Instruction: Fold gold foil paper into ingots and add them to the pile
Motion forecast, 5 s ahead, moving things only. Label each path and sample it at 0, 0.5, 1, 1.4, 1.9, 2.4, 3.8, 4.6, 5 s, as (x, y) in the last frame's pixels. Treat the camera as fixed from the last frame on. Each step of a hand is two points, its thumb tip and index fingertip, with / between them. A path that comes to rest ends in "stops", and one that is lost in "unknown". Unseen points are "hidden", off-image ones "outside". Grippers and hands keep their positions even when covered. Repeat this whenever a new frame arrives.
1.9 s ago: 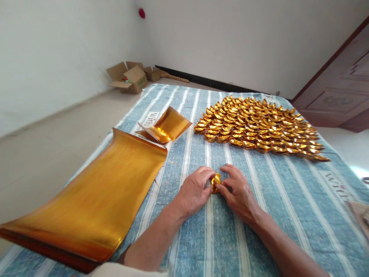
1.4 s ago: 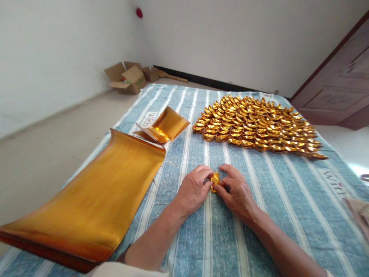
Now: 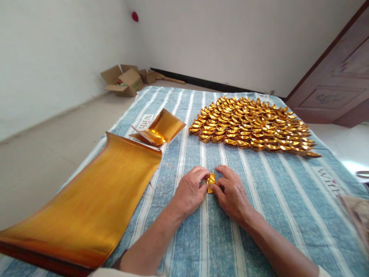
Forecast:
left hand: (205, 185)/(213, 179) (208, 187)/(213, 179) (210, 189)/(214, 179) (207, 191)/(212, 176) (207, 192)/(211, 171) (208, 191)/(212, 173) (206, 181)/(211, 179) stops
right hand: (213, 183)/(212, 190) (213, 182)/(212, 187) (214, 182)/(211, 188) (213, 183)/(212, 189) (214, 185)/(214, 191) (214, 184)/(214, 189) (217, 185)/(217, 193) (223, 178)/(224, 183) (215, 184)/(221, 187)

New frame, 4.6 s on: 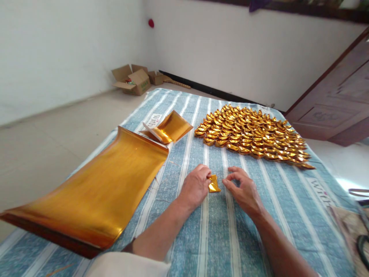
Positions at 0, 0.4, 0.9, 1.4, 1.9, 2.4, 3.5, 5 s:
small folded gold foil ingot: (213, 184) (212, 184) (212, 182) (212, 182) (211, 179) (214, 176) (218, 178) (216, 179)
left hand: (207, 181)/(211, 180) (206, 181)/(212, 180) (205, 182)/(212, 179) (205, 179)/(211, 179) (210, 180)/(212, 178) (217, 178)/(213, 174) stops
right hand: (224, 180)/(225, 184) (216, 185)/(221, 188) (211, 188)/(219, 190) (210, 190)/(217, 188) (213, 186)/(216, 187) (215, 183)/(216, 183) (221, 180)/(225, 187) (215, 183)/(216, 188)

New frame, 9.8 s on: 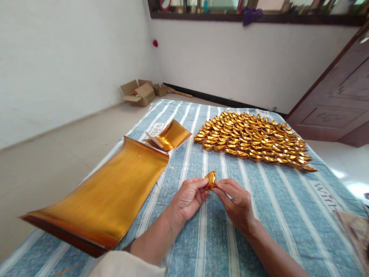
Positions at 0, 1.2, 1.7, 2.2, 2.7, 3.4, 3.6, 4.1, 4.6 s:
small folded gold foil ingot: (211, 180) (213, 180) (215, 182) (216, 180) (214, 180) (214, 180) (214, 181) (215, 181) (215, 191)
left hand: (208, 181)/(212, 180) (212, 182)/(211, 182) (211, 182)/(214, 180) (213, 186)/(212, 182) (212, 183)/(214, 182) (214, 184)/(217, 183) (215, 184)/(217, 184) (216, 183)/(218, 180) (215, 186)/(214, 184)
right hand: (215, 189)/(211, 186) (220, 187)/(216, 187) (225, 184)/(220, 181) (220, 190)/(218, 181) (222, 189)/(215, 182) (221, 188)/(216, 182) (221, 188)/(216, 184) (224, 186)/(218, 182) (223, 193)/(215, 194)

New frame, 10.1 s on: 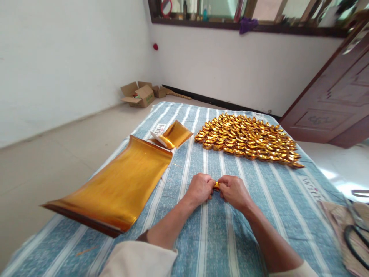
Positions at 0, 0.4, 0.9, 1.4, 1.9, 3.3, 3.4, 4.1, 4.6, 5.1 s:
left hand: (213, 182)/(215, 191) (213, 182)/(215, 190) (213, 186)/(217, 185) (212, 183)/(215, 189) (211, 182)/(215, 188) (212, 182)/(214, 189) (213, 181)/(214, 189) (212, 176)/(214, 187) (211, 177)/(216, 181) (212, 190)/(219, 184)
right hand: (222, 185)/(217, 192) (222, 186)/(216, 191) (222, 184)/(219, 191) (223, 186)/(217, 191) (222, 186)/(219, 193) (222, 186)/(218, 192) (222, 186)/(217, 191) (221, 182)/(220, 190) (222, 175)/(222, 186) (225, 195)/(221, 181)

